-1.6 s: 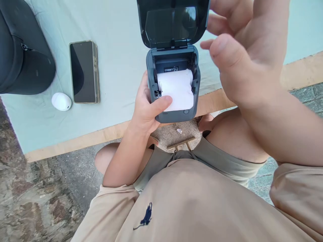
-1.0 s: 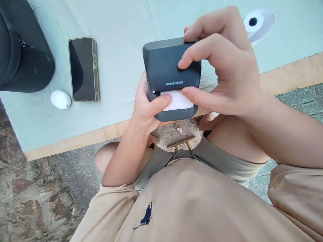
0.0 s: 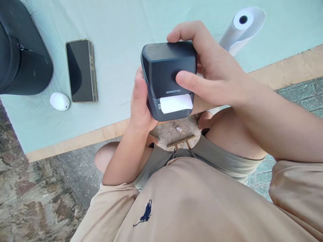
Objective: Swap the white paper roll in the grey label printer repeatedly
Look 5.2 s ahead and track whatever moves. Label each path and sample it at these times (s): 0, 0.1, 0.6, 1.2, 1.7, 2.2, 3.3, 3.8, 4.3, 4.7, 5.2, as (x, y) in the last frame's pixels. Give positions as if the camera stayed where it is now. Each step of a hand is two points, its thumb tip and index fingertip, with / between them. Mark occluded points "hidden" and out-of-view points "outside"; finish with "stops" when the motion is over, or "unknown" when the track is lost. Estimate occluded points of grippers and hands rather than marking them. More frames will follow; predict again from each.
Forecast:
grey label printer: (169, 81) (170, 81) (163, 81) (167, 76) (171, 78) (154, 75) (153, 75) (159, 72) (155, 70) stops
white paper roll with wide black core: (176, 104) (175, 104) (167, 104) (169, 75) (178, 84) hidden (199, 67) stops
white paper roll with narrow black core: (238, 29) (238, 29) (238, 29) (238, 29) (238, 29) (238, 29) (238, 29) (238, 29) (238, 29) (232, 32) outside
right hand: (175, 82)/(166, 48) (182, 69)/(169, 43) (175, 96)/(158, 42) (193, 28)/(185, 21) (183, 85)/(178, 71) unknown

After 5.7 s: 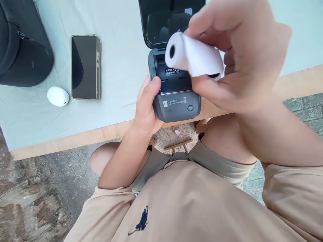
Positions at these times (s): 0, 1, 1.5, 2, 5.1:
white paper roll with narrow black core: (192, 56) (175, 81) (184, 85) (184, 101) (182, 107)
left hand: (155, 70)/(173, 69) (172, 87)/(167, 65) (179, 99)/(169, 68) (181, 101)/(168, 69) (159, 68)/(160, 29)
right hand: (196, 79)/(189, 48) (185, 101)/(187, 90) unknown

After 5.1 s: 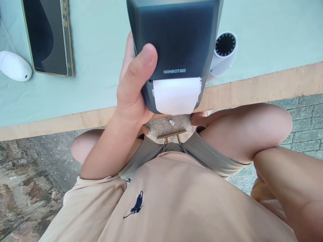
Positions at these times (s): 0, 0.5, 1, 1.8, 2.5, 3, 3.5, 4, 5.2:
grey label printer: (174, 57) (176, 49) (178, 57) (187, 54) (180, 54) (177, 51) (178, 48) (178, 49) hidden
white paper roll with narrow black core: (177, 95) (176, 91) (174, 98) (191, 59) (182, 61) (224, 33) outside (277, 8) (277, 8)
left hand: (146, 30)/outside (141, 10)/(180, 30) (133, 26)/(165, 19) (154, 27)/(188, 10) (150, 27)/(176, 16) (139, 14)/(178, 9) (136, 18)/(191, 13) (143, 19)/(185, 9) unknown

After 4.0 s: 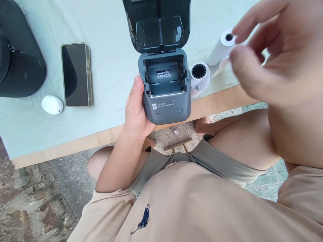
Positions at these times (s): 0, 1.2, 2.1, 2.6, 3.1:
white paper roll with wide black core: (200, 77) (223, 32) (164, 78) (163, 89) (168, 93)

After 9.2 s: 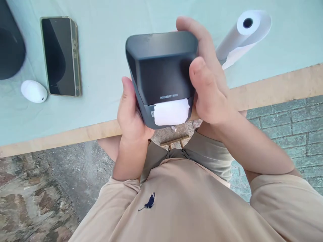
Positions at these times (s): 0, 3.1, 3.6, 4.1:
white paper roll with wide black core: (172, 112) hidden hidden (292, 34)
white paper roll with narrow black core: (239, 35) (239, 35) (209, 47) (168, 63)
left hand: (124, 75)/(157, 68) (123, 64)/(168, 70) (119, 62)/(169, 68) (132, 69)/(163, 70)
right hand: (184, 68)/(172, 30) (210, 49)/(239, 2) unknown

